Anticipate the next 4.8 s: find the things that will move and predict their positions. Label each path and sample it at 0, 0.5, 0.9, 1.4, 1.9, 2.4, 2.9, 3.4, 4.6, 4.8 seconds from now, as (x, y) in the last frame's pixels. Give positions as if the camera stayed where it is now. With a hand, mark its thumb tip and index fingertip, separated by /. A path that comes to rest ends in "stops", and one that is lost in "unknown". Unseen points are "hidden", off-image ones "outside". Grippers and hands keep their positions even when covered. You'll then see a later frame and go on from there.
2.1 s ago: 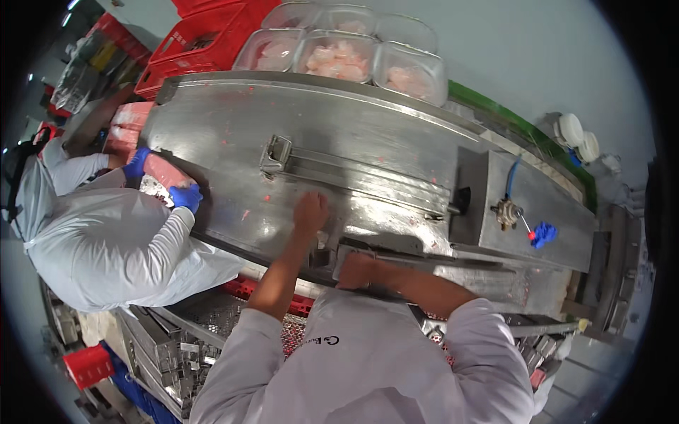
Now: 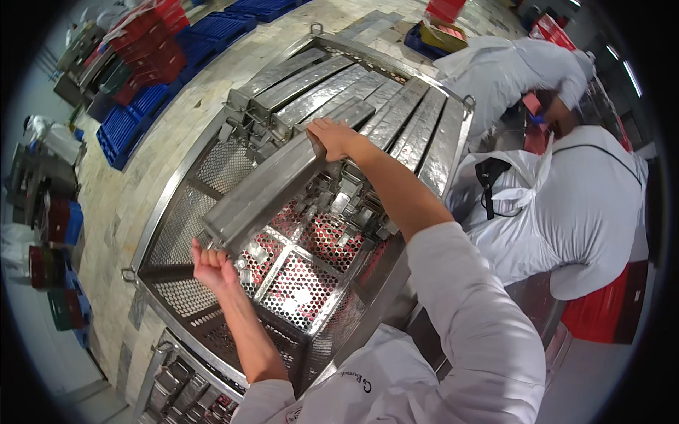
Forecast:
long steel mold: (281, 178) (351, 99) hidden hidden hidden hidden hidden hidden hidden hidden
long steel mold: hidden hidden outside outside (449, 411) (459, 409) (459, 410) (459, 411) hidden hidden
left hand: (190, 249)/(193, 236) (302, 126)/(299, 125) (432, 314)/(433, 305) (454, 411)/(449, 407) (502, 380)/(504, 372) (486, 381)/(502, 372) (485, 379)/(499, 373) (485, 384)/(499, 376) outside outside
right hand: (328, 157)/(309, 130) (433, 344)/(447, 324) outside outside outside outside outside outside outside (192, 375)/(178, 373)

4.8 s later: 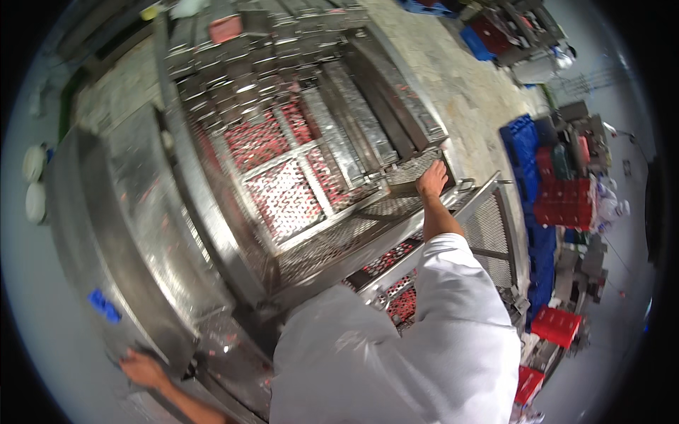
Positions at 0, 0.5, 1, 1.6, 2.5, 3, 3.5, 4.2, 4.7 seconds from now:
long steel mold: hidden hidden hidden (236, 402) (236, 402) (249, 409) outside (391, 361) (508, 310)
long steel mold: (398, 90) (372, 100) (314, 208) (155, 331) (223, 367) (225, 368) (225, 368) hidden hidden
left hand: (128, 351)/(119, 359) (129, 348)/(123, 364) (158, 381)/(147, 396) (164, 371)/(165, 344) (266, 400)/(274, 396) outside outside (466, 327)/(459, 328) (517, 285)/(517, 277)
right hand: (418, 171)/(429, 158) (356, 184)/(361, 185) (301, 228)/(313, 226) outside (281, 387)/(270, 374) (232, 390)/(214, 401) (249, 420)/outside (360, 395)/(376, 401) (507, 337)/(521, 329)

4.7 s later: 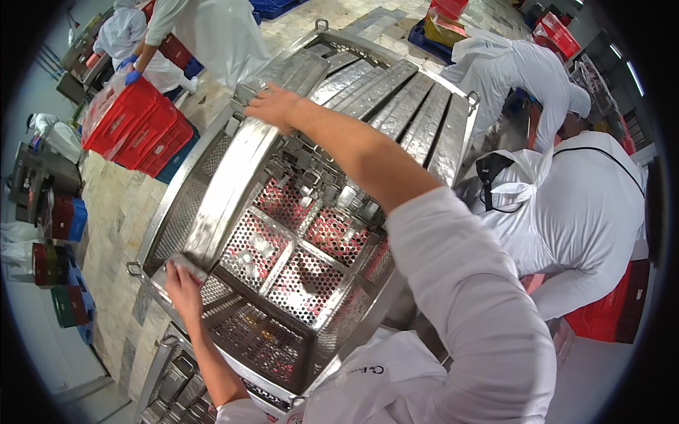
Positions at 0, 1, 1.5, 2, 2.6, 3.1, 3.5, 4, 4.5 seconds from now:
long steel mold: hidden outside outside (404, 418) (432, 402) (447, 411) (458, 397) (463, 420) hidden
left hand: (179, 264)/(176, 256) (312, 179)/(313, 176) outside/(424, 419) (457, 420)/(467, 409) (478, 376)/(490, 375) (497, 362)/(511, 369) (503, 357)/(520, 358) outside outside
right hand: (283, 134)/(254, 116) (434, 389)/(450, 381) outside outside outside outside outside outside outside

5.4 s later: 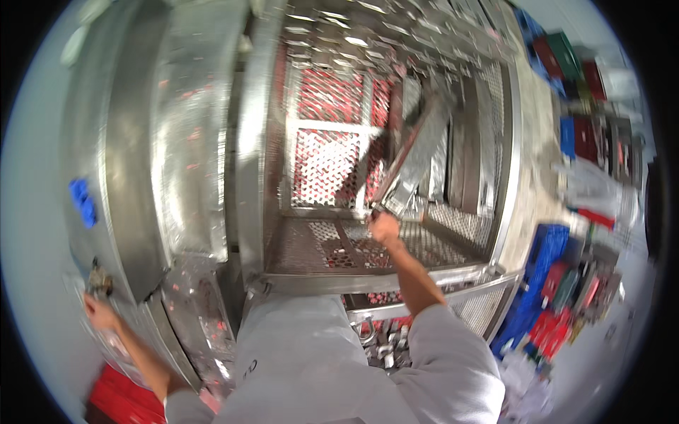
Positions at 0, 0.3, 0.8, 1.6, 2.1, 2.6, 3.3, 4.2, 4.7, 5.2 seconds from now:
long steel mold: hidden (170, 334) (170, 334) (170, 334) (170, 334) (172, 335) (188, 407) (470, 389) (435, 413) hidden
long steel mold: (414, 154) (342, 209) (318, 211) (160, 340) (175, 314) (183, 312) stops
valve lever with red knob: (92, 296) (98, 241) (88, 275) stops
left hand: (88, 290)/(89, 292) (88, 227)/(84, 228) (117, 320)/(108, 308) (172, 342)/(172, 339) (198, 350)/(213, 348) (187, 374)/(189, 377) outside (505, 368)/(505, 370) (449, 400)/(448, 396) (312, 388)/(313, 387)
right hand: (370, 218)/(378, 219) (363, 221)/(364, 226) (249, 231)/(283, 233) (200, 398)/(194, 389) (216, 361)/(214, 355) (176, 332)/(153, 333) (181, 358)/(158, 365) (446, 412)/(458, 410) (362, 410)/(370, 418) (218, 342)/(206, 343)

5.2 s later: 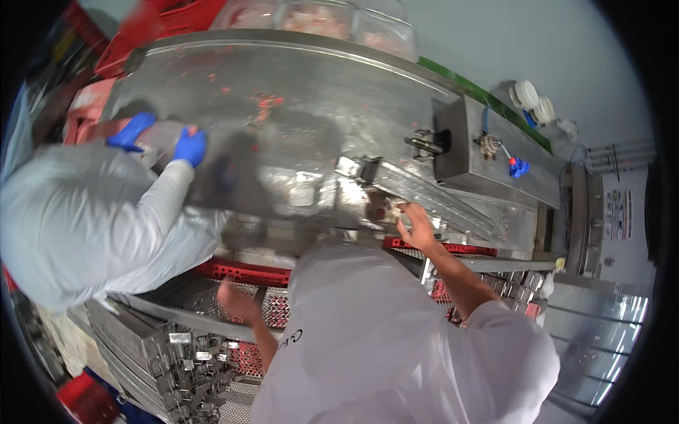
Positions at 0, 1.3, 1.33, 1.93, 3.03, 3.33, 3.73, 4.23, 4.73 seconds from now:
long steel mold: (435, 199) (357, 116) (358, 117) (362, 125) (360, 129) hidden hidden hidden (349, 122)
long steel mold: hidden hidden hidden hidden hidden (485, 368) (463, 373) (468, 356) (449, 299)
valve lever with red knob: (507, 155) (507, 155) (507, 155) (488, 145) (490, 158) (499, 145) (493, 126) (486, 131) (499, 150)
left hand: (236, 291)/(233, 290) (294, 111)/(271, 84) (299, 111)/(279, 82) (350, 135)/(355, 107) (348, 131)/(351, 108) (491, 149)/(494, 133) (496, 137)/(500, 121) (488, 139)/(495, 124) (493, 162)/(506, 153)
right hand: (399, 220)/(399, 205) (428, 135)/(431, 138) (428, 135)/(432, 137) (479, 149)/(490, 144) (490, 157)/(488, 152) (497, 188)/(507, 182) (408, 374)/(411, 381) (418, 326)/(414, 330) (444, 315)/(439, 323)

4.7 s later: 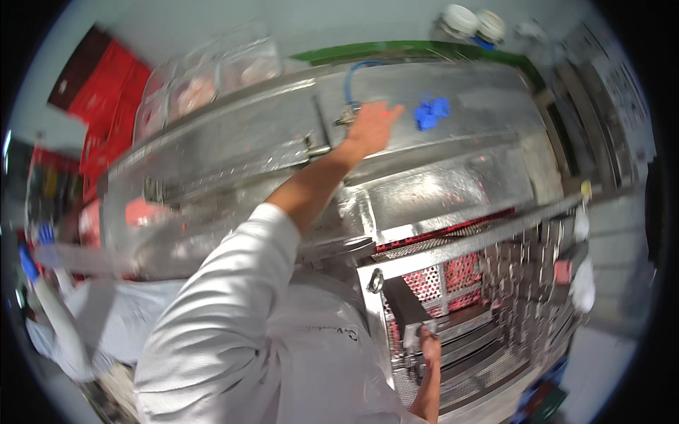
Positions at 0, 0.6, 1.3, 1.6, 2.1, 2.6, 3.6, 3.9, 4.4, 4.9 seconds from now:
long steel mold: (239, 172) (239, 172) (239, 172) (239, 172) (239, 172) (239, 172) (239, 172) (228, 179) (170, 183) (228, 315)
long steel mold: (408, 307) (437, 237) (338, 201) (343, 204) (343, 204) (343, 204) (343, 204) (343, 204) (343, 204) hidden
left hand: (383, 129)/(395, 107) (399, 159)/(426, 193) (241, 193)/(247, 206) (233, 249)/(223, 236) (239, 262)/(238, 253) (247, 239)/(253, 236) (187, 210)/(187, 206) (161, 187)/(154, 185) (108, 180)/(112, 191) (205, 386)/(211, 380)
right hand: (418, 324)/(417, 333) (294, 226)/(316, 246) (282, 227)/(291, 217) (271, 250)/(263, 247) (252, 266)/(254, 257) (250, 242)/(253, 237) (207, 200)/(208, 190) (251, 188)/(245, 153) (230, 186)/(227, 152) (235, 268)/(211, 267)

